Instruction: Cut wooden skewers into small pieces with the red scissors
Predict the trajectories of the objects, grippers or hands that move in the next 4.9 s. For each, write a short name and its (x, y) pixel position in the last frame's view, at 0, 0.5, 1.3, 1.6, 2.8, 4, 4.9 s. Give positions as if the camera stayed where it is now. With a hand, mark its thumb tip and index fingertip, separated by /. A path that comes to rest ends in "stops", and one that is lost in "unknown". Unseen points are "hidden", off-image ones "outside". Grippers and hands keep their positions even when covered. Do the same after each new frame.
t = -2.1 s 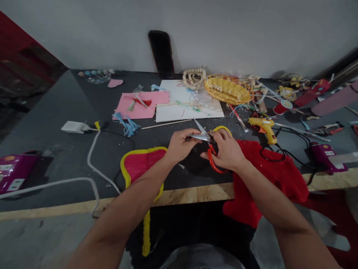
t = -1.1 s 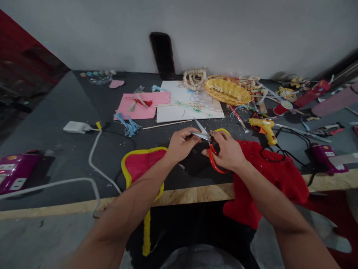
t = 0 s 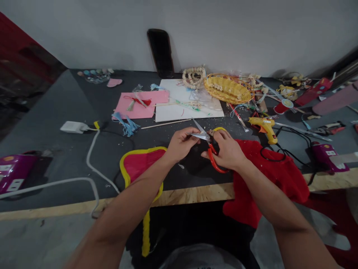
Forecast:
red and yellow handled scissors: (210, 140) (210, 141) (211, 142) (214, 143) (207, 139) (208, 153) (204, 140)
left hand: (200, 137)/(201, 140) (201, 137)/(201, 141) (202, 137)/(203, 138) (204, 140)/(205, 138) (194, 135)/(198, 135) (196, 150)/(200, 148) (194, 135)/(195, 138)
right hand: (202, 153)/(207, 134) (202, 152)/(206, 135) (206, 151)/(209, 136) (209, 151)/(211, 140) (203, 147)/(204, 132) (200, 165)/(204, 143) (200, 150)/(206, 126)

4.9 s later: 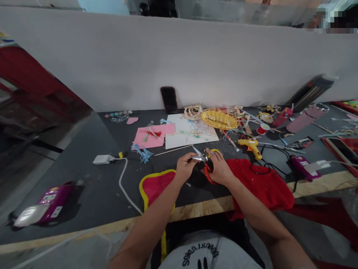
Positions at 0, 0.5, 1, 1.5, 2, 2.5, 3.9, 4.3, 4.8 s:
red and yellow handled scissors: (206, 161) (207, 161) (207, 162) (208, 162) (208, 162) (208, 162) (224, 149) (210, 158) (210, 160)
right hand: (203, 169)/(206, 150) (201, 170)/(209, 155) (202, 168)/(208, 157) (204, 167)/(209, 158) (203, 169)/(207, 158) (203, 170)/(207, 161) (217, 153)/(223, 151) (207, 163)/(212, 155) (206, 165)/(211, 156)

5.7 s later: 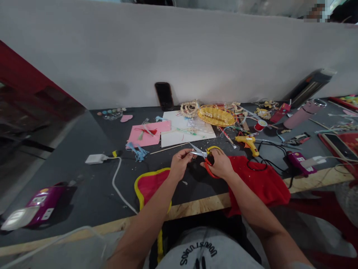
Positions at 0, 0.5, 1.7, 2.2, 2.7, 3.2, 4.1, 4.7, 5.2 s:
red and yellow handled scissors: (207, 157) (215, 150) (218, 145) (215, 150) (215, 150) (215, 152) (211, 155) (221, 147) (223, 145)
short wooden skewer piece: (191, 152) hidden hidden (198, 141) (195, 142) (193, 142) (195, 145) hidden hidden
left hand: (194, 153)/(194, 151) (196, 155)/(196, 151) (205, 143)/(206, 144) (203, 141)/(200, 143) (195, 143)/(195, 143) (194, 144)/(192, 143) (200, 150)/(195, 145) (196, 152)/(196, 149) (189, 150)/(191, 146)
right hand: (203, 162)/(208, 153) (209, 155)/(216, 153) (212, 148)/(216, 147) (209, 154)/(214, 151) (209, 155)/(215, 153) (209, 157)/(216, 153) (204, 161)/(211, 151) (214, 149)/(223, 152) (216, 147)/(224, 150)

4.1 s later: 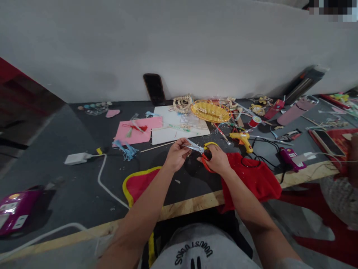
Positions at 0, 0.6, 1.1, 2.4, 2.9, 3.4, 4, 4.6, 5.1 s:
red and yellow handled scissors: (205, 152) (216, 145) (219, 143) (207, 151) (202, 152) (202, 152) (203, 151) (212, 145) (219, 149)
left hand: (193, 148)/(188, 142) (190, 149)/(190, 146) (181, 148)/(184, 144) (189, 145)/(187, 143) (191, 149)/(187, 148) (191, 150)/(188, 149) (189, 148)/(187, 149) stops
right hand: (198, 159)/(205, 148) (208, 147)/(217, 149) (210, 145)/(218, 148) (200, 155)/(207, 150) (197, 158)/(203, 149) (196, 159)/(202, 149) (199, 155)/(205, 151) (206, 148)/(212, 148) (220, 154)/(224, 149)

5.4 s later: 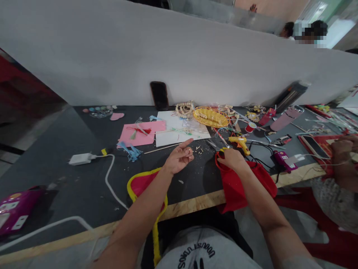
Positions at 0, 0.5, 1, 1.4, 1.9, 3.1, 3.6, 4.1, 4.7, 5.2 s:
short wooden skewer piece: (191, 152) (187, 158) (189, 159) hidden hidden hidden hidden hidden hidden hidden
left hand: (190, 152)/(193, 140) (189, 158)/(198, 143) (190, 159)/(198, 144) (194, 153)/(192, 139) (193, 153)/(192, 140) (192, 151)/(194, 139) (175, 139)/(190, 135) (172, 139)/(194, 139) (181, 145)/(194, 138) (193, 153)/(191, 139)
right hand: (218, 158)/(224, 157) (197, 148)/(201, 134) (198, 144)/(196, 141) (193, 155)/(192, 150) (204, 142)/(202, 142) (203, 143)/(201, 143) (207, 142)/(205, 140) (200, 147)/(195, 147) (204, 142)/(202, 141) (195, 152)/(192, 150)

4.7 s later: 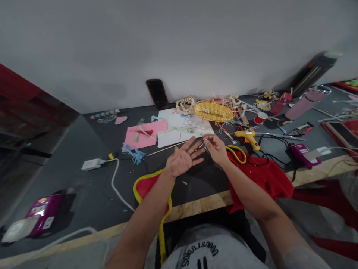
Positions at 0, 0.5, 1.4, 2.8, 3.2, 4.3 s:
left hand: (179, 147)/(195, 137) (194, 153)/(193, 137) (191, 154)/(193, 138) (192, 154)/(193, 138) (189, 148)/(190, 144) (186, 146)/(183, 143)
right hand: (206, 141)/(203, 140) (196, 152)/(193, 150) (209, 143)/(205, 153) (201, 147)/(199, 139) (209, 143)/(205, 141) (203, 146)/(199, 144)

